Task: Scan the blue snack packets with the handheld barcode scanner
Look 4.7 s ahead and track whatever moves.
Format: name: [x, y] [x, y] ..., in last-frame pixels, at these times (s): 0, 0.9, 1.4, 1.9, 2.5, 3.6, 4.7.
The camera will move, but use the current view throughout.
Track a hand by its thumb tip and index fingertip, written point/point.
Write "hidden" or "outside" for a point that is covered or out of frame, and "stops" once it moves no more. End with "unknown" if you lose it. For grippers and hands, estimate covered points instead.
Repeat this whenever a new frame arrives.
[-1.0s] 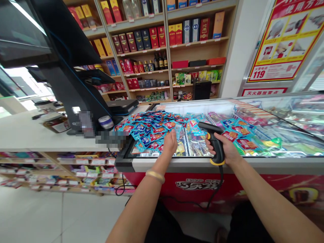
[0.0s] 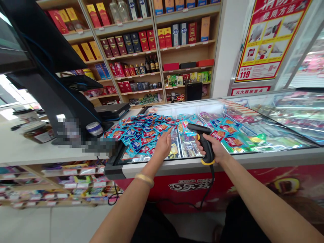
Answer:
black and yellow barcode scanner: [205, 142] [243, 136] [196, 145] [200, 142] [206, 145] [237, 136] [206, 138]
blue snack packet: [172, 131] [201, 133] hidden hidden hidden hidden hidden
blue snack packet: hidden [156, 152] [161, 151] [163, 149] [165, 137] [204, 132] hidden
left hand: [170, 135]/[174, 133] [201, 140]/[200, 127] [165, 153]/[161, 143] [162, 153]/[165, 150] [164, 139]/[166, 138] [198, 137]/[205, 131] [165, 130]/[163, 124]
right hand: [203, 135]/[200, 138] [241, 128]/[236, 131] [192, 138]/[191, 141] [196, 136]/[194, 139] [201, 137]/[200, 141] [233, 128]/[230, 131] [202, 130]/[202, 134]

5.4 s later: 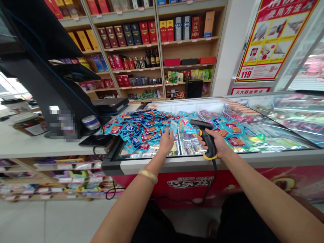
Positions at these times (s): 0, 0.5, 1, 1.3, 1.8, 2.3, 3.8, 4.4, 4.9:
black and yellow barcode scanner: [208, 138] [207, 140] [206, 139] [222, 133] [239, 128] [223, 129] [203, 142] [211, 136] [235, 127]
blue snack packet: [173, 128] [174, 128] [174, 129] [185, 123] [220, 131] [208, 128] hidden hidden hidden
blue snack packet: hidden hidden hidden hidden hidden hidden [170, 129] [176, 129] [206, 127]
left hand: [173, 130]/[175, 132] [173, 131]/[175, 130] [173, 131]/[175, 129] [183, 131]/[185, 124] [213, 130]/[212, 126] [171, 127]/[169, 118] [168, 134]/[168, 131] [174, 135]/[175, 127] [215, 133]/[212, 126]
right hand: [203, 130]/[200, 132] [202, 131]/[199, 134] [201, 130]/[200, 134] [219, 126]/[217, 128] [236, 120]/[233, 123] [222, 120]/[218, 123] [197, 134]/[195, 138] [208, 128]/[206, 131] [232, 120]/[230, 123]

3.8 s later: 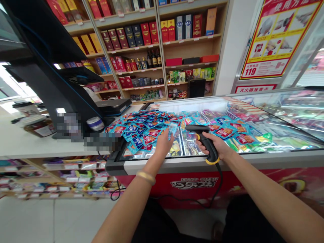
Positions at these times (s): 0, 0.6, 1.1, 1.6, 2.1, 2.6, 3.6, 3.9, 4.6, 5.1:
black and yellow barcode scanner: [207, 142] [215, 136] [240, 126] [227, 128] [208, 139] [209, 138] [207, 142] [228, 132] [252, 130] [210, 135]
blue snack packet: [173, 130] [179, 129] [209, 126] hidden hidden hidden hidden hidden hidden hidden
blue snack packet: hidden hidden hidden [153, 133] [153, 133] [161, 126] [169, 132] [188, 124] [210, 127] hidden
left hand: [171, 134]/[171, 131] [177, 135]/[178, 127] [219, 133]/[216, 126] [186, 129]/[185, 118] [162, 134]/[155, 129] [160, 129]/[161, 127] [168, 134]/[166, 130] [184, 132]/[191, 125] [209, 132]/[205, 119] [161, 136]/[156, 128]
right hand: [200, 134]/[199, 138] [212, 128]/[210, 131] [237, 119]/[234, 122] [225, 120]/[222, 124] [204, 130]/[201, 134] [205, 130]/[203, 134] [202, 132]/[199, 137] [225, 125]/[221, 127] [250, 122]/[245, 124] [207, 127]/[205, 131]

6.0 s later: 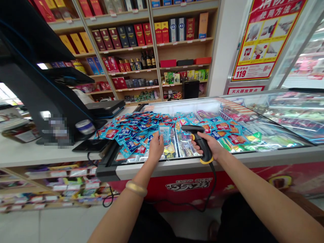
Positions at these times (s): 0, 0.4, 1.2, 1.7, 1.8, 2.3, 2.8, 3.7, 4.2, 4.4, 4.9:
black and yellow barcode scanner: [201, 142] [200, 144] [239, 131] [245, 131] [241, 132] [201, 141] [202, 143] [221, 133] [243, 131] [244, 131] [206, 136]
blue snack packet: [165, 134] [167, 135] [203, 128] [203, 127] [203, 127] hidden hidden hidden hidden hidden hidden
blue snack packet: [151, 138] [151, 138] [151, 138] [151, 138] [151, 138] [154, 137] [164, 133] [178, 126] [210, 128] hidden hidden
left hand: [162, 135]/[165, 137] [165, 137]/[166, 134] [196, 129]/[200, 123] [200, 128]/[199, 119] [190, 129]/[189, 119] [158, 138]/[156, 133] [162, 134]/[162, 139] [176, 133]/[180, 125] [215, 132]/[213, 125] [211, 132]/[209, 121] [164, 142]/[159, 132]
right hand: [195, 133]/[194, 138] [194, 136]/[192, 141] [235, 124]/[232, 126] [243, 123]/[238, 126] [237, 124]/[233, 127] [196, 131]/[194, 136] [196, 134]/[194, 137] [217, 126]/[214, 129] [242, 122]/[238, 126] [243, 122]/[238, 126] [202, 127]/[200, 132]

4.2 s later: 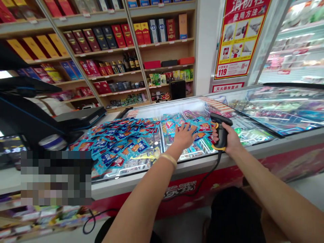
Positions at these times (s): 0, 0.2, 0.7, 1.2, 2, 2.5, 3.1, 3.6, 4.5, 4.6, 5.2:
black and yellow barcode scanner: [222, 131] [222, 131] [186, 140] [182, 148] [179, 152] [214, 132] [221, 132] [183, 145] [181, 151] [180, 152] [179, 155]
blue snack packet: [138, 146] [138, 146] [140, 147] [132, 143] [136, 142] [178, 132] [192, 130] hidden hidden hidden hidden
left hand: [197, 134]/[196, 127] [194, 134]/[192, 123] [147, 150]/[142, 140] [127, 141]/[138, 137] [130, 140]/[140, 136] [179, 137]/[179, 125] [186, 133]/[184, 122] [139, 151]/[133, 143] [121, 141]/[132, 138] [121, 141]/[132, 138] [124, 141]/[135, 140]
right hand: [220, 123]/[217, 126] [220, 122]/[217, 126] [182, 132]/[180, 137] [177, 139]/[175, 143] [171, 143]/[172, 149] [212, 125]/[209, 128] [219, 124]/[215, 128] [178, 135]/[177, 140] [174, 142]/[173, 147] [173, 143]/[172, 149] [170, 147]/[171, 153]

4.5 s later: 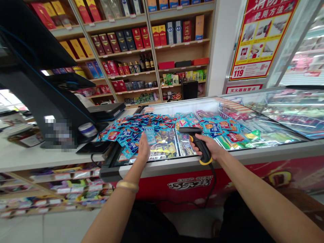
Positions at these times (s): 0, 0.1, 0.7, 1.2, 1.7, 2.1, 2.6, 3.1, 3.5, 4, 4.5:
black and yellow barcode scanner: [200, 144] [199, 145] [198, 147] [217, 135] [240, 130] [234, 129] [198, 140] [200, 140] [199, 141] [198, 145] [197, 143]
blue snack packet: [150, 136] [151, 136] [151, 137] [172, 129] [210, 125] [209, 125] hidden hidden hidden hidden hidden
blue snack packet: hidden hidden hidden hidden [143, 147] [143, 147] [143, 148] [144, 144] [149, 139] [162, 136] [162, 136]
left hand: [143, 131]/[151, 130] [144, 131]/[151, 130] [146, 132]/[154, 132] [173, 133]/[173, 124] [217, 135]/[214, 123] [203, 132]/[199, 118] [144, 141]/[136, 133] [143, 146]/[140, 139] [147, 142]/[148, 140] [159, 140]/[160, 138] [158, 141]/[160, 136]
right hand: [194, 135]/[192, 140] [193, 136]/[191, 141] [190, 139]/[190, 145] [213, 127]/[210, 130] [236, 122]/[233, 127] [230, 122]/[227, 125] [195, 131]/[192, 135] [195, 132]/[192, 136] [194, 132]/[192, 136] [191, 136]/[190, 140] [192, 135]/[191, 139]

